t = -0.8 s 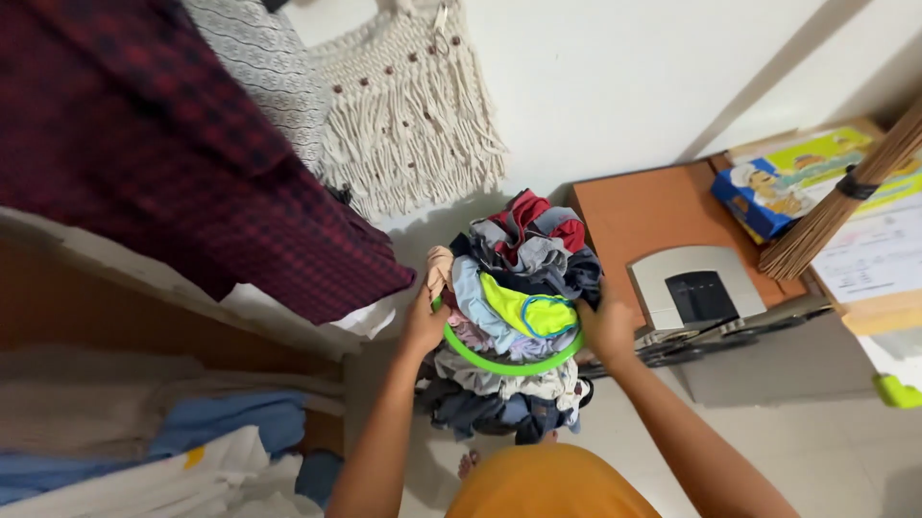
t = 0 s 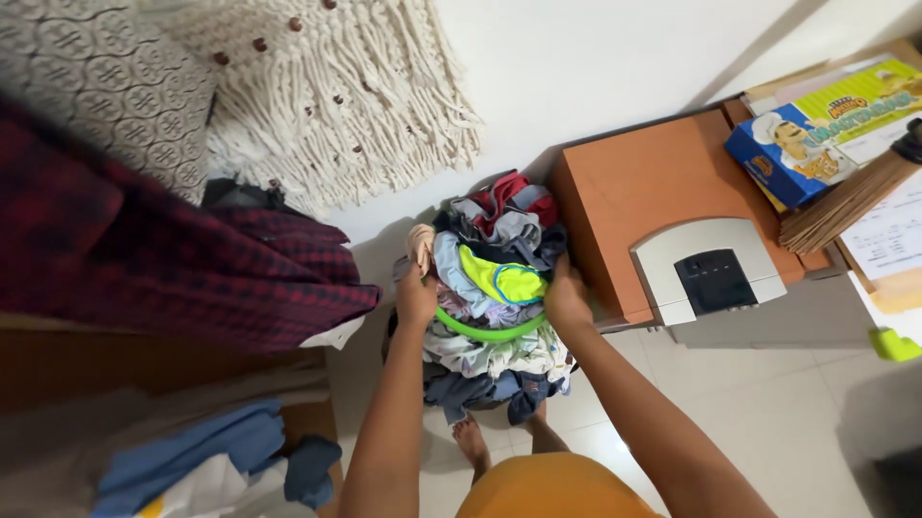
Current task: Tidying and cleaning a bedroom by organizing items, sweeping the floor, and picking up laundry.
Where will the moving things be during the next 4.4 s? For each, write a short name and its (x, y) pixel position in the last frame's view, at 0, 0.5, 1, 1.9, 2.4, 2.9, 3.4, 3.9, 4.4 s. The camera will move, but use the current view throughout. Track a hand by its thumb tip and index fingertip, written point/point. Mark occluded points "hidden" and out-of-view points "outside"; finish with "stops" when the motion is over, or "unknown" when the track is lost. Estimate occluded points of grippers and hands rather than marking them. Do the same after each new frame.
green laundry basket full of clothes: (491, 270) (480, 311) stops
brown stick broom: (886, 170) (886, 170) (886, 170) (886, 170) outside outside outside (910, 32) (909, 35)
blue and yellow-green snack box: (824, 127) (824, 127) (824, 127) (824, 127) (824, 127) (824, 127) (824, 127) (824, 158) (860, 123)
left hand: (432, 275)/(424, 267) (480, 301)/(449, 239) (474, 291)/(474, 249) (621, 272)/(620, 240) outside/(921, 190) outside outside/(894, 71) (816, 203)/(776, 175) (795, 206)/(753, 188)
right hand: (557, 284)/(566, 252) (495, 306)/(496, 235) (491, 296)/(483, 246) (771, 269)/(812, 242) outside (914, 197)/outside (788, 178)/(806, 137) (825, 241)/(842, 200) (829, 191)/(864, 156)

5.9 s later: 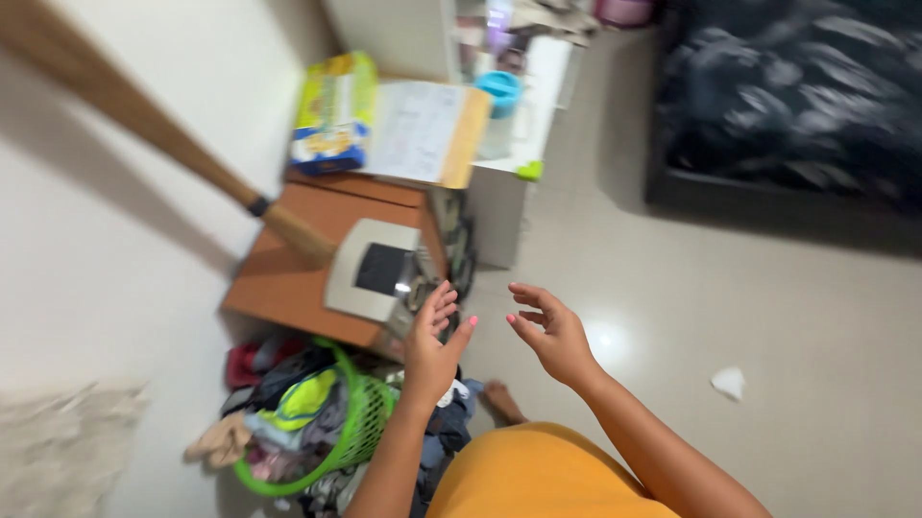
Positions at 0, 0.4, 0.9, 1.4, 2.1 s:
left hand: (472, 321)/(447, 284) (701, 384)/(696, 331) outside outside outside
right hand: (512, 316)/(511, 287) (766, 419)/(777, 392) outside outside outside

